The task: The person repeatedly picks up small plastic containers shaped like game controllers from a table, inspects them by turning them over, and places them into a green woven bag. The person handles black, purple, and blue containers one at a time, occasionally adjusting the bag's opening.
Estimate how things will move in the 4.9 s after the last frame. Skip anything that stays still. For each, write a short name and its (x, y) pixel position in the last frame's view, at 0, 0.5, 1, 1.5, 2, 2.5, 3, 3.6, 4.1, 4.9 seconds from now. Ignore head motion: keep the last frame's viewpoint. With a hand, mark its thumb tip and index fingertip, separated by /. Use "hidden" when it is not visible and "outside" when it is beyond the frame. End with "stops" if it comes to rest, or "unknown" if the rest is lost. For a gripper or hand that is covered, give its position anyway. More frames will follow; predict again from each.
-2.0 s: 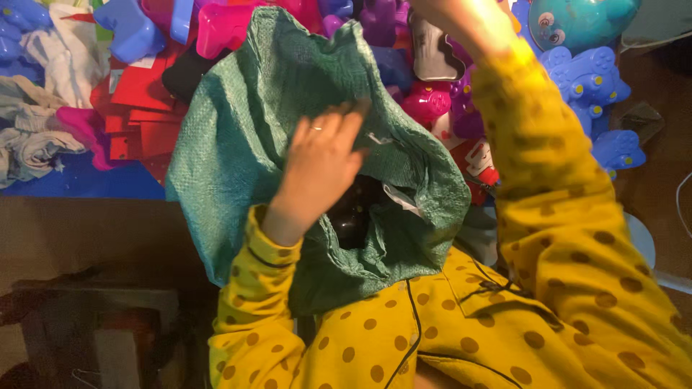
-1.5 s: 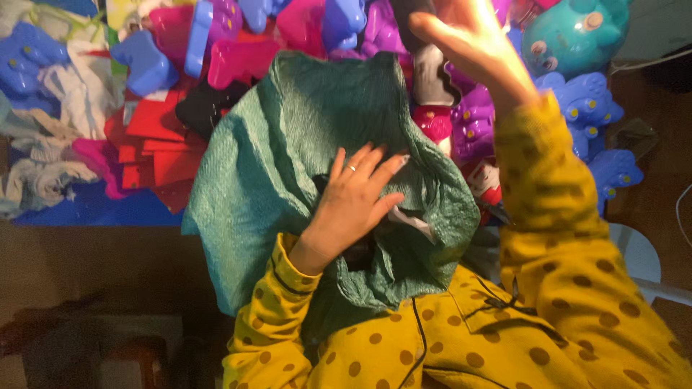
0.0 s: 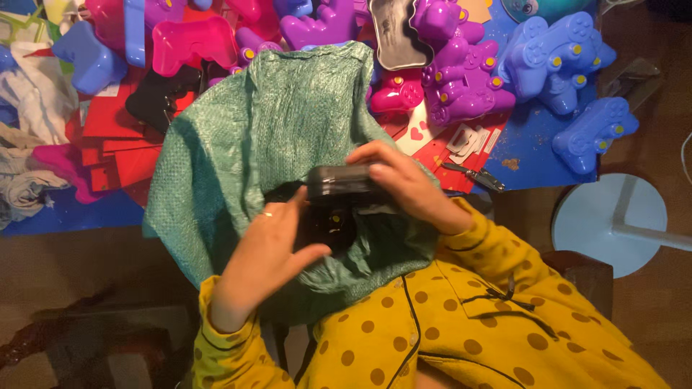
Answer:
green woven bag: (287, 178) (273, 193) (285, 216) (287, 206) (295, 206) (282, 227) (277, 229) (286, 208) stops
open black container half: (400, 30) (400, 30) (399, 16) (376, 7) (311, 63) (336, 45) (341, 34) (197, 77) (224, 67) (208, 77)
black controller-shaped container: (162, 97) (162, 97) (162, 97) (162, 97) (162, 97) (162, 97) (162, 97) (131, 65) (140, 76) (155, 82)
open pink container half: (195, 45) (195, 45) (195, 45) (195, 45) (195, 45) (195, 45) (195, 45) (195, 45) (200, 26) (546, 99)
left hand: (326, 249)/(297, 183) (334, 162)/(303, 107) (330, 173)/(313, 175) (299, 128)/(289, 150) (306, 134)/(289, 108) (307, 203)/(331, 181) (302, 195)/(328, 167) (149, 87)/(89, 65) (243, 104)/(218, 91) (273, 118)/(243, 79)
right hand: (370, 172)/(352, 162) (284, 235)/(265, 210) (398, 75)/(391, 44) (391, 49)/(383, 42) (336, 110)/(329, 101) (348, 101)/(340, 90) (354, 89)/(350, 81) (248, 115)/(224, 92) (265, 56)/(250, 43) (591, 109)/(578, 106)

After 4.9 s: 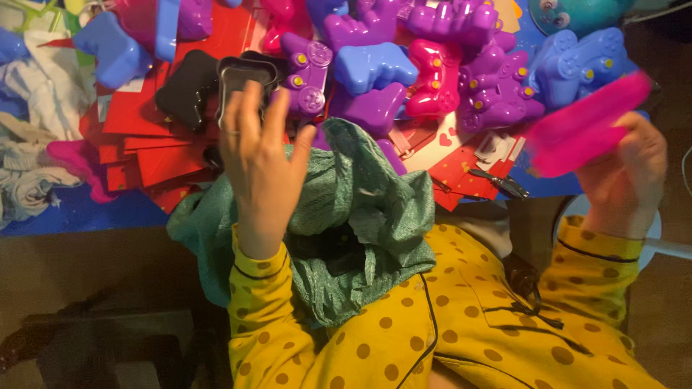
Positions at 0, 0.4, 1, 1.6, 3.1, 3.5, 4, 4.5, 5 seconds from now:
green woven bag: (319, 221) (309, 226) (310, 225) (316, 223) (316, 223) (304, 217) (318, 229) (307, 235) (311, 227)
open pink container half: (587, 124) (465, 96) (394, 52) stops
purple controller-shaped container: (369, 108) (369, 108) (362, 110) (386, 122) (441, 159) (350, 273) (352, 257) (354, 241) (357, 223)
purple controller-shaped container: (391, 157) (391, 157) (391, 157) (391, 157) (391, 157) (391, 157) (391, 157) (371, 166) (414, 153)
left hand: (307, 131)/(282, 92) (402, 210)/(411, 182) (397, 208)/(400, 189) (380, 147)/(365, 110) (336, 218)/(317, 131) (348, 196)/(349, 181) (358, 241)/(359, 232) (364, 236)/(352, 227) (364, 173)/(358, 139)
right hand: (624, 134)/(609, 130) (501, 120)/(504, 117) (393, 137)/(379, 107) (430, 142)/(410, 119) (447, 178)/(487, 143) (396, 271)/(370, 240) (403, 155)/(400, 134) (388, 184)/(382, 146) (427, 174)/(439, 188)

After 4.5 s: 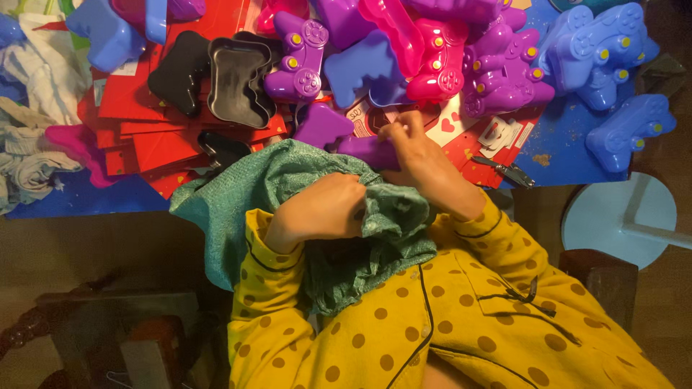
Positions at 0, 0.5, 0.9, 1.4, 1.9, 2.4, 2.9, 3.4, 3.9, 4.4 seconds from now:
green woven bag: (303, 221) (306, 213) (313, 211) (313, 211) (299, 210) (287, 218) (286, 227) stops
purple controller-shaped container: (345, 229) (347, 210) (347, 210) hidden hidden hidden hidden hidden hidden hidden
purple controller-shaped container: (370, 151) (412, 137) (393, 158) (381, 229) (305, 226) stops
purple controller-shaped container: (296, 57) (296, 57) (296, 57) (296, 57) (296, 57) (288, 44) (330, 61) (309, 93) (325, 98) (292, 129)
purple controller-shaped container: (322, 125) (322, 125) (322, 125) (322, 125) (322, 125) hidden hidden hidden (357, 119) (354, 97)
left hand: (361, 224)/(349, 214) (363, 159)/(357, 123) (377, 202)/(346, 86) (257, 169)/(290, 73) (360, 176)/(374, 142) (360, 205)/(366, 164) (330, 117)/(348, 103) (313, 120)/(308, 75) (332, 129)/(307, 80) (249, 133)/(299, 75)
right hand: (388, 170)/(382, 131) (427, 160)/(438, 175) (404, 200)/(415, 202) (400, 251)/(399, 205) (364, 230)/(350, 178) (311, 96)/(289, 46) (390, 85)/(370, 58) (343, 134)/(339, 103) (334, 136)/(338, 105) (386, 126)/(399, 122)

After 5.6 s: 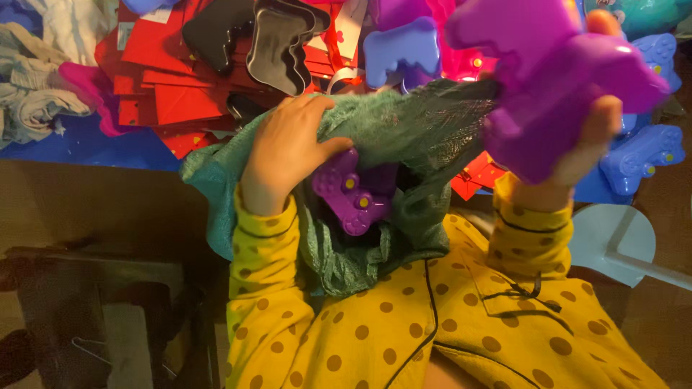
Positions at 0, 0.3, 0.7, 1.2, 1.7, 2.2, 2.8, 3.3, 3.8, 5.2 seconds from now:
green woven bag: (330, 184) (320, 188) (341, 173) (338, 156) (323, 156) (323, 156) (323, 156) (323, 156) (333, 156) (308, 147)
purple controller-shaped container: (517, 38) (440, 133) (335, 170) (350, 186) hidden hidden hidden hidden hidden hidden
purple controller-shaped container: (568, 108) (537, 185) hidden hidden hidden hidden hidden hidden hidden hidden
purple controller-shaped container: (551, 80) (551, 80) (551, 80) (551, 80) (553, 90) (439, 126) (447, 105) (470, 118) (512, 125) hidden
purple controller-shaped container: hidden hidden hidden hidden hidden (546, 90) (481, 99) (496, 84) (502, 55) hidden
purple controller-shaped container: (510, 5) (510, 5) (510, 5) (510, 5) (510, 5) (510, 5) (510, 5) (510, 5) (510, 5) (426, 107)
left hand: (350, 140)/(333, 102) (336, 114)/(324, 108) (303, 103)/(306, 105) (313, 109)/(281, 47) (455, 167)/(461, 123) (425, 129)/(425, 104) (438, 143)/(421, 73) (450, 162)/(441, 113) (384, 140)/(372, 98) (424, 125)/(402, 65)
right hand: (612, 107)/(591, 37) (499, 198)/(494, 105) (338, 200)/(329, 125) (438, 125)/(451, 100) (508, 133)/(538, 104) (521, 125)/(561, 91) (497, 142)/(505, 97) (465, 174)/(513, 108) (493, 171)/(478, 106) (460, 141)/(480, 106)

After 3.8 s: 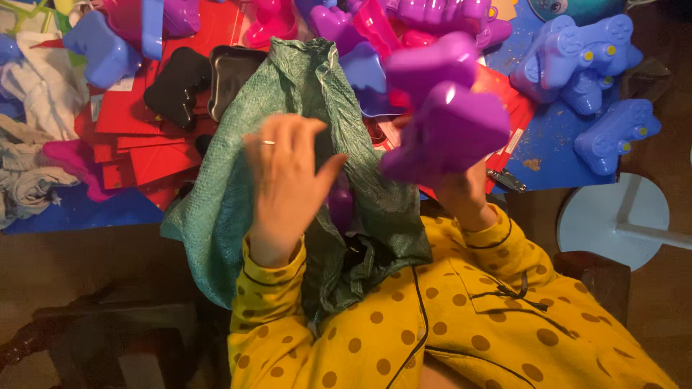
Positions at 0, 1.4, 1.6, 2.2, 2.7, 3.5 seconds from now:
green woven bag: (297, 184) (271, 180) (271, 180) (271, 180) (271, 180) (277, 176)
purple controller-shaped container: (438, 11) (375, 123) (356, 122) (354, 130) (361, 118) (283, 190)
purple controller-shaped container: (489, 32) (489, 32) (489, 32) (450, 62) (401, 102) (295, 213)
left hand: (343, 160)/(319, 125) (376, 141)/(347, 87) (357, 131)/(359, 95) (333, 133)/(375, 114) (376, 133)/(332, 81) (222, 152)/(226, 93)
right hand: (442, 177)/(426, 113) (410, 152)/(421, 116) (452, 66)/(463, 36) (476, 72)/(481, 40) (392, 165)/(418, 89) (320, 234)/(291, 176)

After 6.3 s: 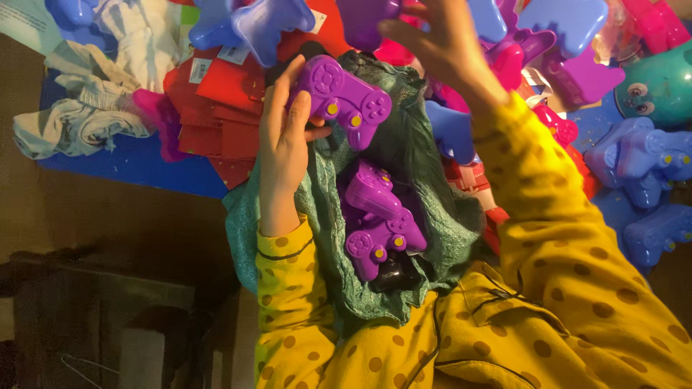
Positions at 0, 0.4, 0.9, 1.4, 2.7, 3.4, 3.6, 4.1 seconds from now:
green woven bag: (357, 189) (357, 189) (357, 189) (357, 189) (393, 205) (375, 200) (370, 205) (370, 207)
purple controller-shaped container: (342, 99) (394, 151) (428, 177) (487, 192) (374, 211) hidden hidden hidden
purple controller-shaped container: (368, 19) (464, 106) (496, 140) (577, 140) (376, 284) (404, 264) stops
purple controller-shaped container: hidden hidden (486, 89) (486, 89) (486, 89) (486, 89) (484, 102) (500, 109)
left hand: (301, 91)/(301, 58) (358, 118)/(371, 90) (411, 158)/(417, 120) (486, 205)/(483, 138) (373, 173)/(358, 124) (454, 203)/(460, 166) (445, 201)/(451, 167) (438, 188)/(443, 153)
right hand: (396, 37)/outside (502, 151)/(502, 107) (506, 216)/(529, 163) (504, 205)/(608, 182) (382, 282)/(368, 251) (477, 99)/(486, 78) (450, 113)/(464, 80) (467, 115)/(487, 90)

